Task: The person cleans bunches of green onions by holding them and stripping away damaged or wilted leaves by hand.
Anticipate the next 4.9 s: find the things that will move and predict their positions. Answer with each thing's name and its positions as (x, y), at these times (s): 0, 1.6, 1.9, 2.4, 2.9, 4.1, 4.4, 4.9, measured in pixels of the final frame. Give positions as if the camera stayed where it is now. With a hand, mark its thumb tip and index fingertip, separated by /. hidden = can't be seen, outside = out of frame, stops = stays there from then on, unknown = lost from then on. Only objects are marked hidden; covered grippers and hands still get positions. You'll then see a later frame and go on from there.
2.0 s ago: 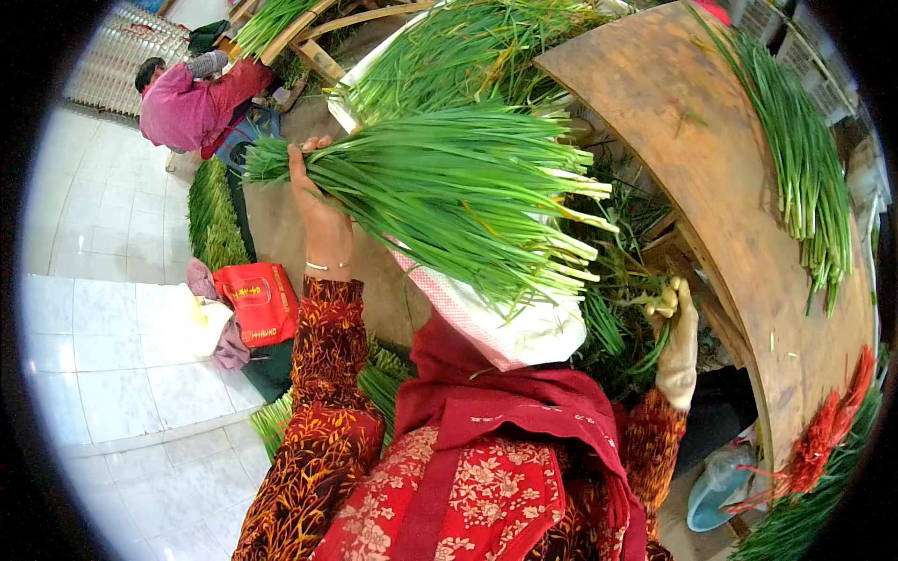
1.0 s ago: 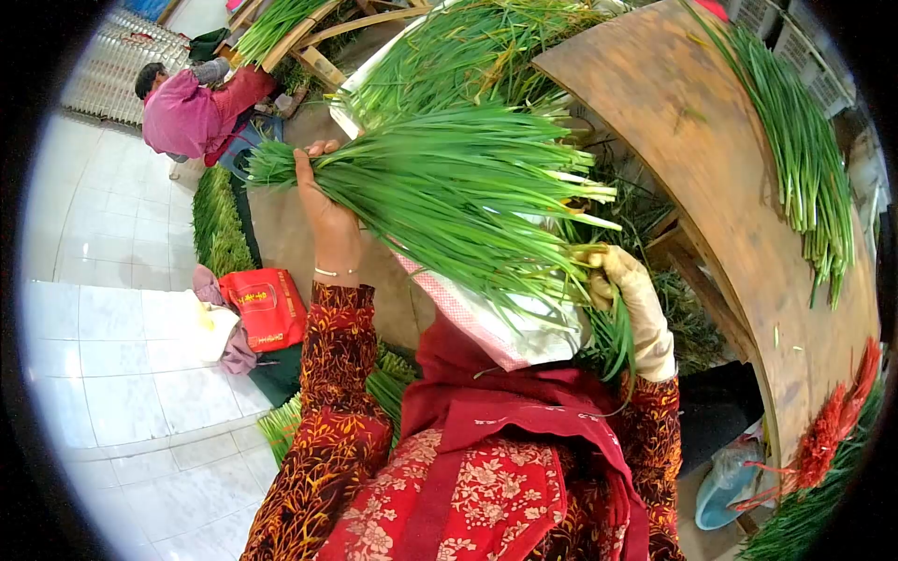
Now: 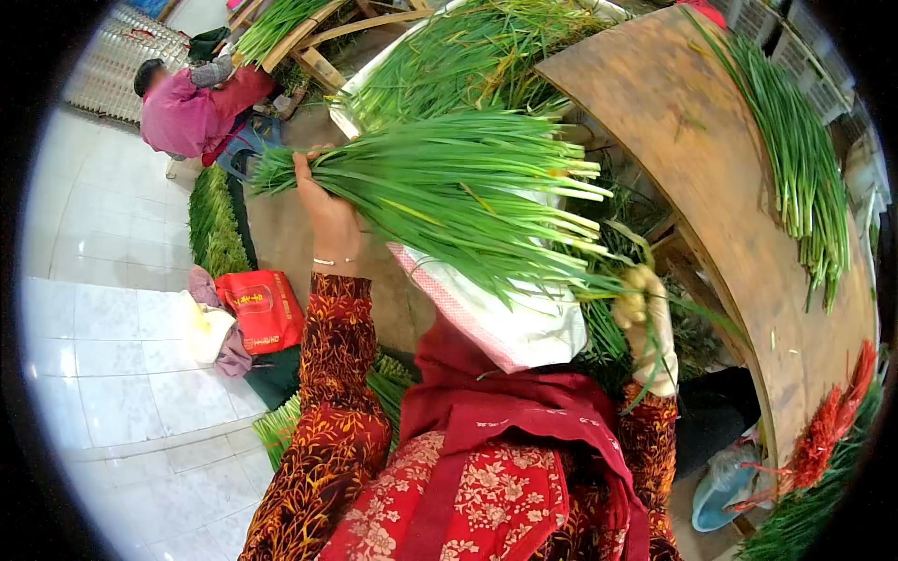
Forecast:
bunch of green onions: (438, 189) outside outside outside outside outside outside outside
right hand: (649, 274)/(639, 284) (622, 280)/(630, 260) (708, 231)/(673, 185) (740, 212)/(682, 143) (732, 159)/(707, 135) (628, 295)/(630, 281) (597, 158)/(566, 141) (621, 271)/(621, 258)

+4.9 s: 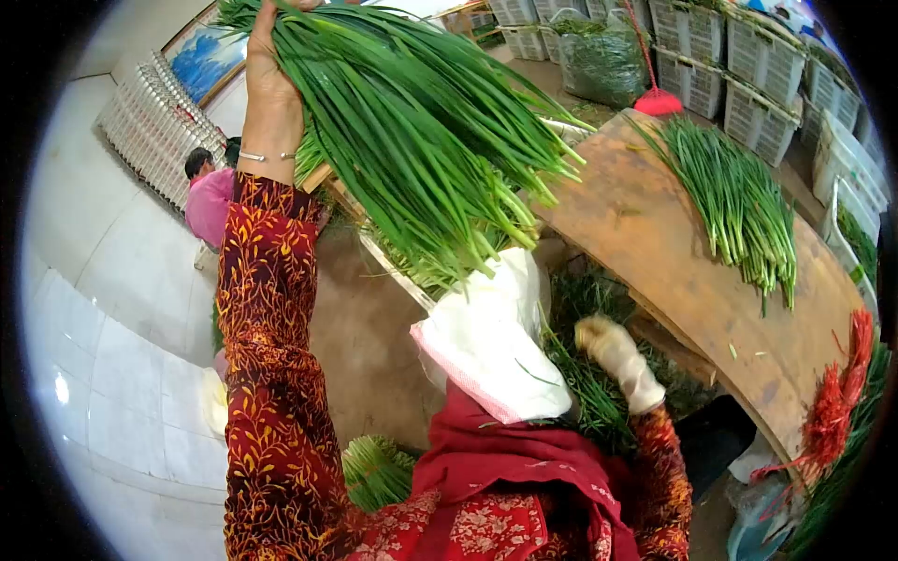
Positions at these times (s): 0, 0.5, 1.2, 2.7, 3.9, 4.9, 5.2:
bunch of green onions: (414, 119) (432, 129) (468, 96) (507, 107) (692, 147) (687, 172) (704, 176)
left hand: outside/(294, 4) outside/(277, 13) outside outside (672, 11)/(675, 27) (636, 143)/(616, 139) (700, 188)/(665, 161)
right hand: (579, 335)/(581, 328) (539, 309)/(540, 329) (576, 286)/(571, 293) (592, 249)/(511, 259) (614, 393)/(620, 387) (613, 403)/(612, 388) (619, 391)/(616, 381)

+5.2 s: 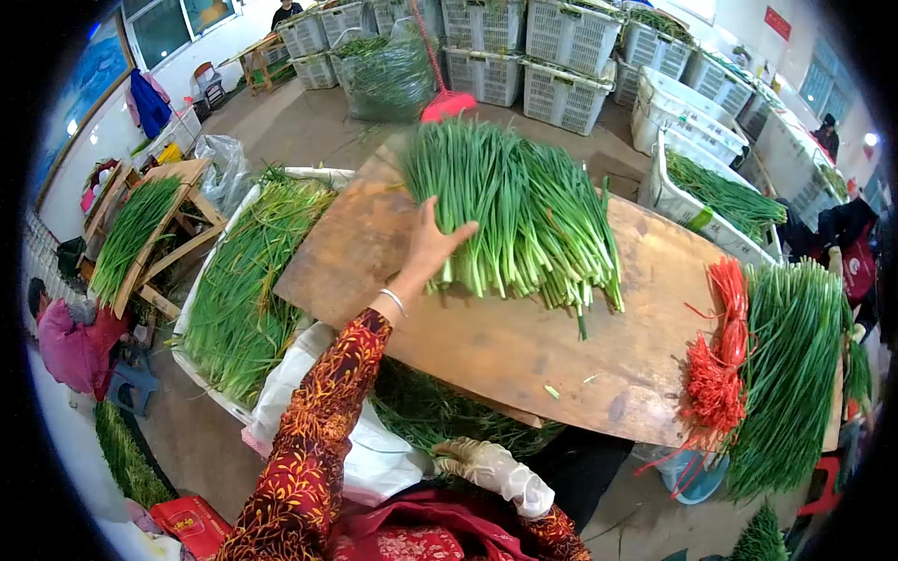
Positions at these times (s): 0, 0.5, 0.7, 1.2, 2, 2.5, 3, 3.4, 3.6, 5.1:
left hand: (471, 223)/(429, 198) (496, 242)/(458, 207) (560, 264)/(560, 222) (545, 308)/(545, 287) (234, 389)/(205, 366) (255, 396)/(224, 364) (254, 398)/(230, 365) (252, 399)/(231, 365) (250, 394)/(230, 364) (190, 335)/(183, 334)
right hand: (439, 465)/(438, 448) (564, 399)/(556, 381) (658, 312)/(654, 292) (568, 227)/(587, 225) (348, 368)/(348, 361) (305, 429)/(307, 429) (309, 424)/(312, 429) (312, 417)/(314, 425) (316, 418)/(317, 425) (207, 349)/(178, 302)

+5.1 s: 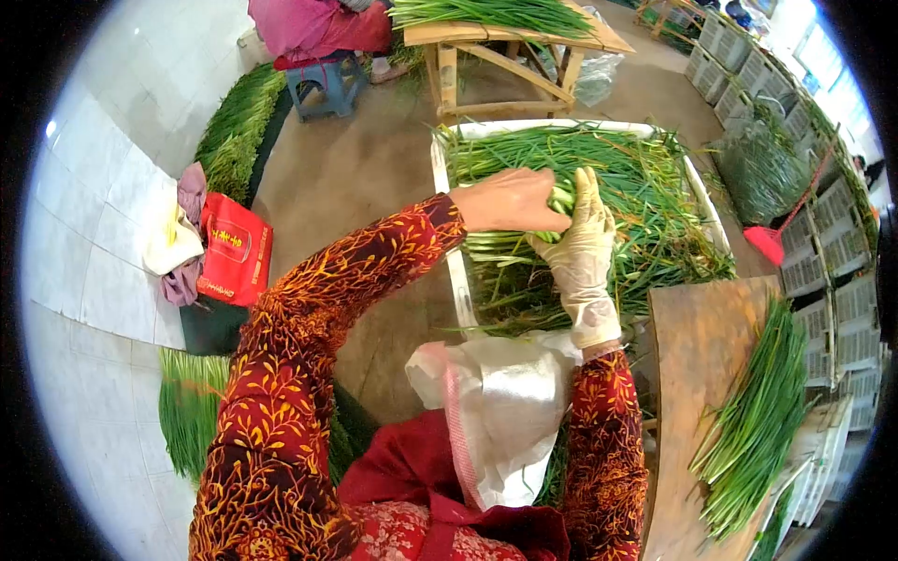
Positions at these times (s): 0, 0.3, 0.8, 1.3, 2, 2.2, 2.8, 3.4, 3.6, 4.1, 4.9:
bunch of green onions with yellowed leaves: (558, 208) (601, 206) (631, 215) (608, 236) (639, 246) (643, 243) (741, 263) (757, 460) (718, 516) (639, 459) (630, 441)
left hand: (565, 227)/(535, 193) (544, 155)/(521, 128) (560, 312)/(526, 241) (598, 185)/(625, 185) (646, 239)/(637, 183) (580, 193)/(592, 168) (522, 216)/(509, 178) (744, 453)/(761, 453) (714, 504)/(720, 497) (583, 473)/(594, 461) (652, 392)/(646, 389)
right hand: (535, 236)/(582, 172) (582, 215)/(625, 171) (603, 226)/(643, 186) (579, 255)/(630, 201) (626, 252)/(644, 213) (610, 257)/(647, 218) (858, 288)/(864, 261) outside/(774, 540) outside (640, 507)/(628, 480) (657, 466)/(644, 444)

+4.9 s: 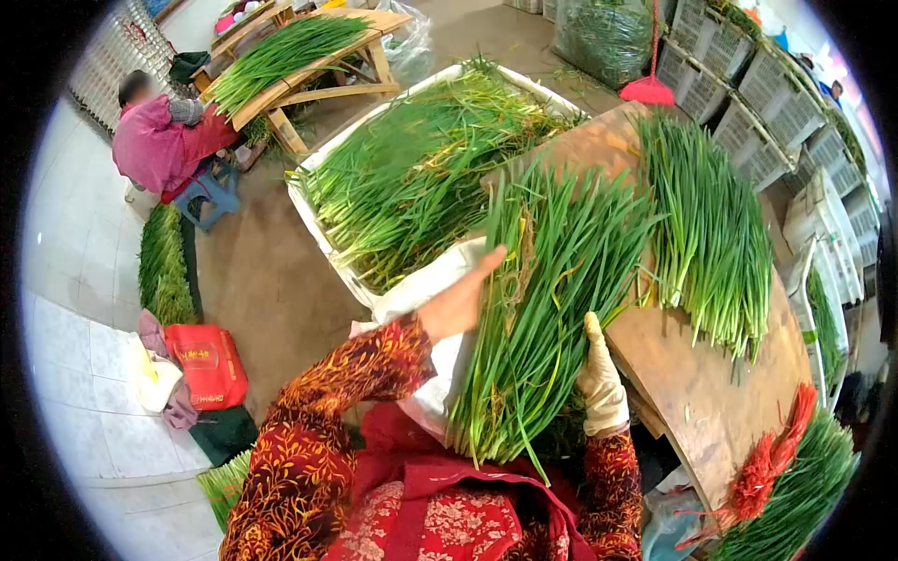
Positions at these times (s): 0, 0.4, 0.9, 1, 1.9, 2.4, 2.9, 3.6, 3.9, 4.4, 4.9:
bunch of green onions with yellowed leaves: (540, 309) (534, 317) (631, 288) (716, 209) (640, 170) (564, 117) (269, 140) (264, 186) (285, 196) (285, 203) (595, 445)
handful of loose green onions: hidden hidden hidden hidden hidden hidden hidden hidden (527, 332) (558, 402) (581, 472)
left hand: (500, 250)/(520, 256) (527, 209)/(542, 227) (804, 272)/(715, 124) unknown
right hand: (590, 317)/(577, 309) (569, 314)/(558, 301) (658, 301)/(648, 224) (710, 220)/(692, 164) (689, 100)/(657, 46) (635, 319)/(674, 250) (542, 298)/(546, 298) (488, 363)/(517, 336) (530, 365)/(539, 350) (564, 385)/(550, 387) (599, 421)/(577, 416)

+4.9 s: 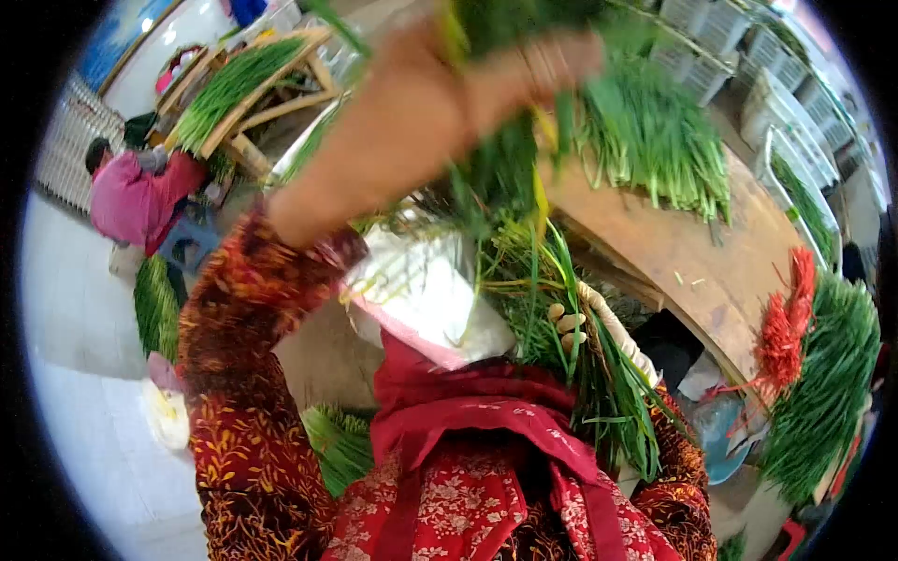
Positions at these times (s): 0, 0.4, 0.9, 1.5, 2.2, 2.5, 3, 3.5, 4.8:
bunch of green onions with yellowed leaves: (505, 140) (514, 152) (384, 185) (411, 243) (322, 267) (327, 268) (314, 245) (310, 193) (372, 154)
handful of loose green onions: (589, 344) (595, 323) hidden hidden hidden hidden hidden hidden hidden
handful of loose green onions: hidden hidden hidden hidden (532, 258) (536, 276) (548, 282) (439, 25) hidden
left hand: (559, 75)/(553, 35) (571, 180)/(558, 111) (409, 248)/(420, 212) (286, 171)/(310, 165) (198, 188)/(207, 192) (198, 190)/(211, 191) (194, 169)/(219, 146) (254, 116)/(284, 95) (244, 1)/(267, 12)
right hand: (587, 286)/(564, 287) (635, 244)/(614, 229) (494, 177)/(470, 171) (518, 278)/(472, 297) (532, 275)/(533, 275) (546, 272)/(530, 276) (568, 311)/(557, 309) (454, 73)/(436, 80) (591, 193)/(612, 145)

